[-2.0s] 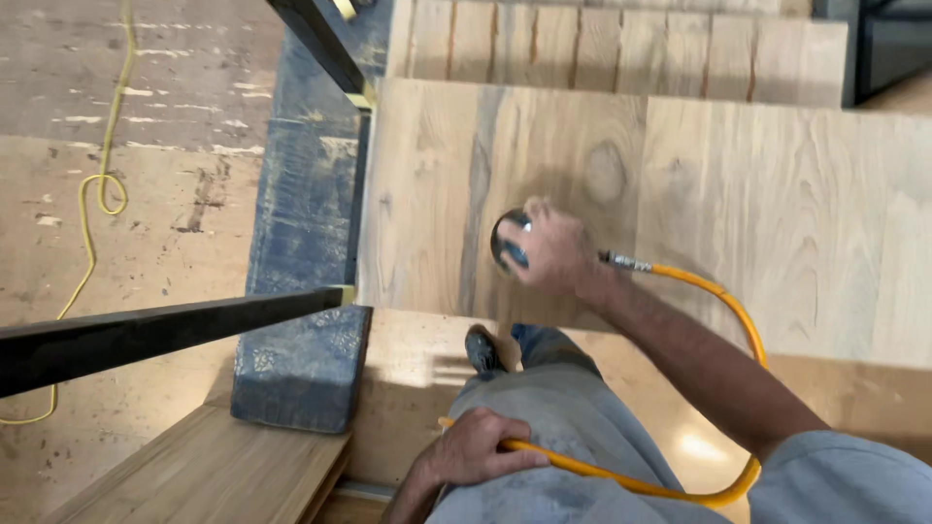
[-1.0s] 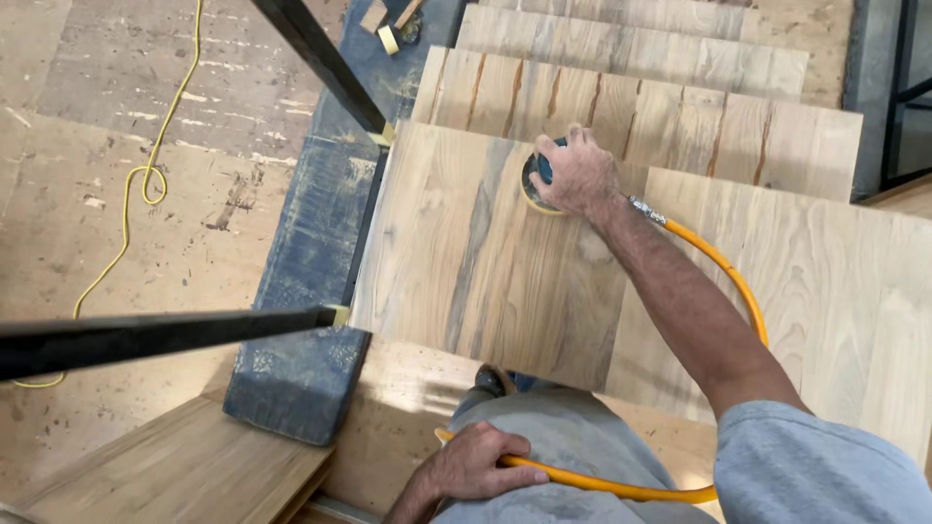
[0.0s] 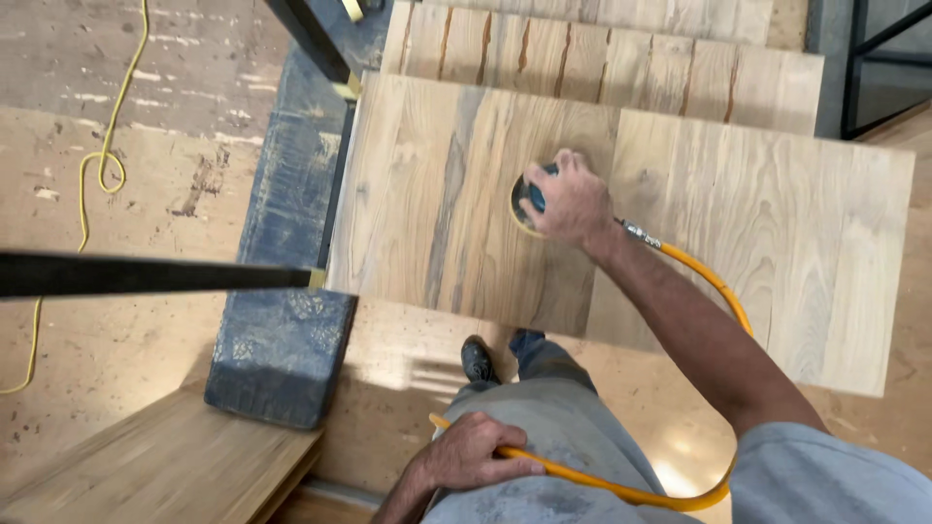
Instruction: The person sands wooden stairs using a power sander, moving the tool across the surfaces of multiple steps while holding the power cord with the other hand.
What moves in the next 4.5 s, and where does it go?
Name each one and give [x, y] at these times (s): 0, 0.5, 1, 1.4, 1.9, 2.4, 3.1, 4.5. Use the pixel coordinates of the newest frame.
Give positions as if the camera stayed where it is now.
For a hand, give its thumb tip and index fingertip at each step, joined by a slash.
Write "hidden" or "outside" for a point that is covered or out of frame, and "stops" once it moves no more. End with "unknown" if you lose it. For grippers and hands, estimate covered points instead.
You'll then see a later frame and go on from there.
black and blue orbital sander: [539, 199] [555, 99] [538, 260] [537, 294] [571, 134] [566, 144] [551, 293] [553, 302]
orange air hose: [705, 501] [688, 433] outside outside [746, 428] [751, 433] outside [791, 510]
left hand: [541, 469]/[502, 465] [547, 443]/[507, 448] [533, 499]/[495, 490] [537, 510]/[499, 499] [579, 429]/[536, 429] [584, 438]/[546, 442] [561, 520]/[526, 510] [589, 464]/[548, 456]
right hand: [518, 203]/[535, 174] [534, 94]/[556, 65] [523, 272]/[534, 248] [521, 307]/[531, 285] [553, 136]/[572, 103] [550, 151]/[564, 116] [538, 305]/[548, 288] [542, 320]/[547, 303]

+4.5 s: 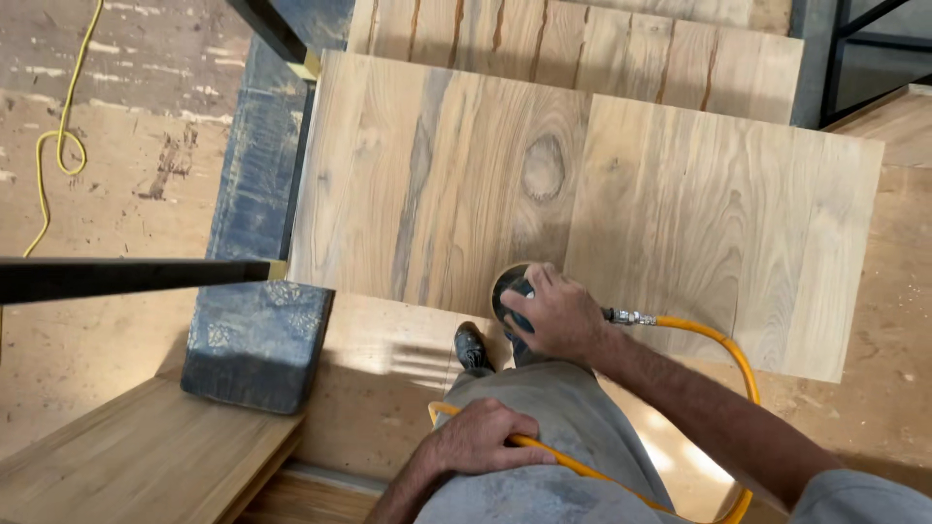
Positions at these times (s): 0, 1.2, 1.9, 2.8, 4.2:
black and blue orbital sander: [520, 297] [562, 190] [554, 291] [584, 224] [609, 249]
orange air hose: [740, 505] [736, 481] outside [772, 513] outside
left hand: [550, 460]/[511, 452] [556, 452]/[518, 447] [552, 472]/[510, 464] [558, 473]/[514, 462] [568, 478]/[526, 469]
right hand: [509, 315]/[514, 298] [546, 198]/[562, 172] [540, 307]/[549, 285] [567, 233]/[581, 202] [590, 254]/[607, 233]

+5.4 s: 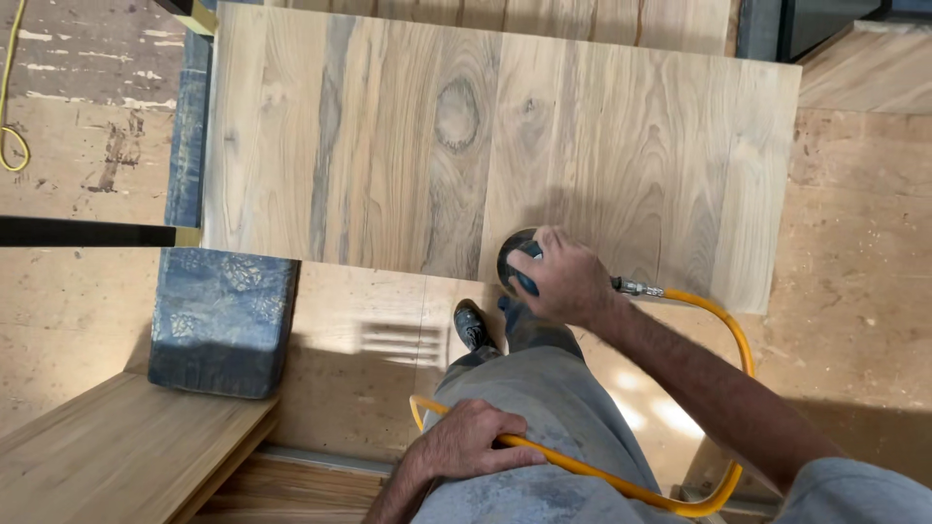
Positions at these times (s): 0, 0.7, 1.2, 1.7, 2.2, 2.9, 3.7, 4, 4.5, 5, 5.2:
black and blue orbital sander: [526, 262] [555, 107] [561, 134] [569, 200] [588, 21] [612, 27] [615, 42] [599, 249] [635, 39] [615, 239] [643, 99]
orange air hose: [717, 501] [707, 427] [732, 425] [757, 457] [728, 360] [786, 330] [769, 369] [857, 315] [789, 359] [853, 455] [829, 399]
left hand: [542, 460]/[499, 453] [550, 423]/[513, 428] [557, 411]/[519, 408] [558, 422]/[518, 422] [583, 382]/[538, 387] [622, 354]/[572, 354] [595, 405]/[557, 399] [625, 390]/[578, 380] [624, 380]/[581, 378] [642, 410]/[601, 406] [642, 395]/[600, 391]
right hand: [513, 279]/[520, 262] [539, 102]/[554, 82] [545, 141]/[559, 103] [553, 215]/[566, 194] [569, 14]/outside [594, 24]/outside [598, 31]/outside [586, 273]/[589, 255] [619, 36]/outside [596, 257]/[605, 233] [627, 103]/[641, 75]

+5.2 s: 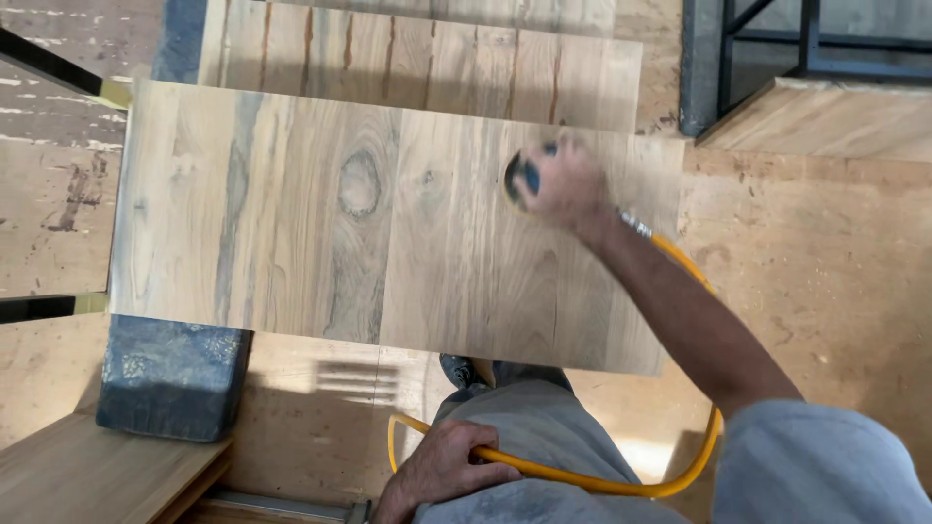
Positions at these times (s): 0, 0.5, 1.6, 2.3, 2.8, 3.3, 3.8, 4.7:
black and blue orbital sander: [530, 176] [510, 254] [539, 276] [545, 341] [569, 148] [562, 339] [595, 165] [617, 224]
orange air hose: [684, 480] [707, 511] outside outside [705, 468] outside [768, 463] outside
left hand: [516, 472]/[480, 466] [521, 481]/[484, 475] [535, 482]/[496, 472] [538, 517]/[501, 503] [538, 473]/[499, 467] [542, 490]/[501, 478] [589, 475]/[546, 466] [595, 514]/[550, 502]
right hand: [513, 180]/[528, 153] [495, 263]/[502, 235] [526, 288]/[538, 270] [531, 356]/[543, 337] [551, 138]/[575, 121] [548, 362]/[555, 346] [582, 160]/[597, 139] [605, 225]/[613, 200]

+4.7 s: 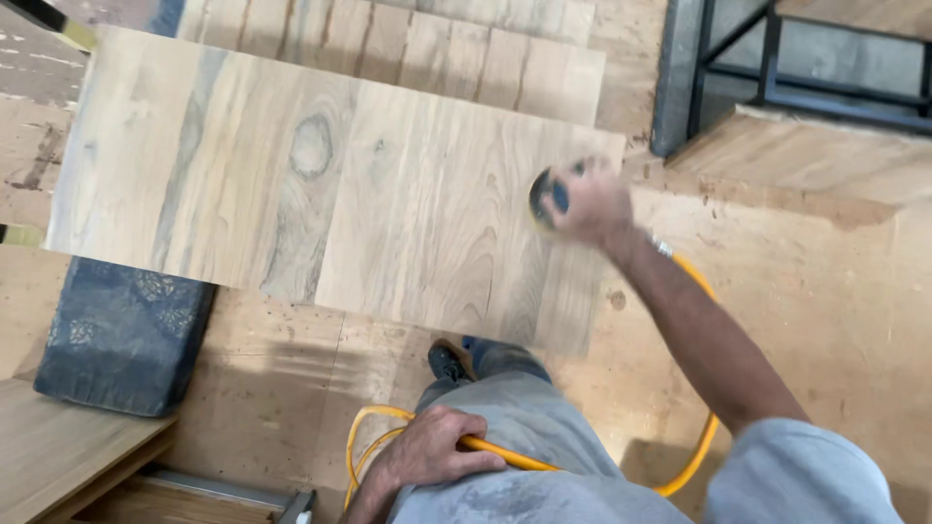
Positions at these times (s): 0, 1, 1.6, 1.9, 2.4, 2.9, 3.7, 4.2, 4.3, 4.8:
black and blue orbital sander: [556, 196] [587, 122] [572, 305] [596, 225] [602, 151] [602, 116] [565, 299] [571, 281] [582, 236] [558, 206]
orange air hose: [684, 476] [700, 395] [720, 507] [720, 459] [709, 399] [698, 386] outside outside outside [663, 492]
left hand: [502, 464]/[463, 452] [528, 409]/[488, 404] [532, 445]/[500, 436] [532, 427]/[494, 418] [536, 396]/[495, 389] [535, 394]/[494, 387] outside/[462, 515] outside/[464, 508] [503, 508]/[463, 492] [491, 481]/[458, 472]
right hand: [545, 196]/[555, 174] [572, 115]/[597, 95] [559, 319]/[571, 306] [581, 233]/[599, 214] [590, 153]/[610, 135] [589, 116]/[612, 96] [554, 304]/[569, 287] [558, 281]/[576, 262] [568, 235]/[587, 212] [543, 209]/[557, 188]

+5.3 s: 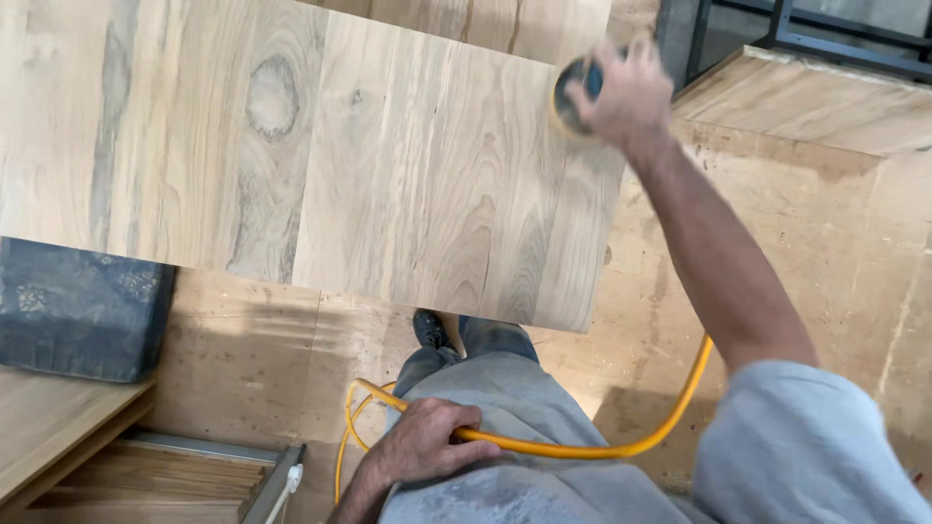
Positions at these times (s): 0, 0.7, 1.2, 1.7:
black and blue orbital sander: [581, 95] [599, 153] [586, 222] [589, 206]
orange air hose: [658, 435] [678, 471] [686, 522] [700, 512]
left hand: [501, 451]/[461, 442] [502, 451]/[465, 439] [507, 480]/[467, 467] [519, 467]/[481, 453]
right hand: [565, 83]/[596, 66] [583, 147]/[605, 131] [572, 224]/[587, 208] [576, 206]/[595, 186]

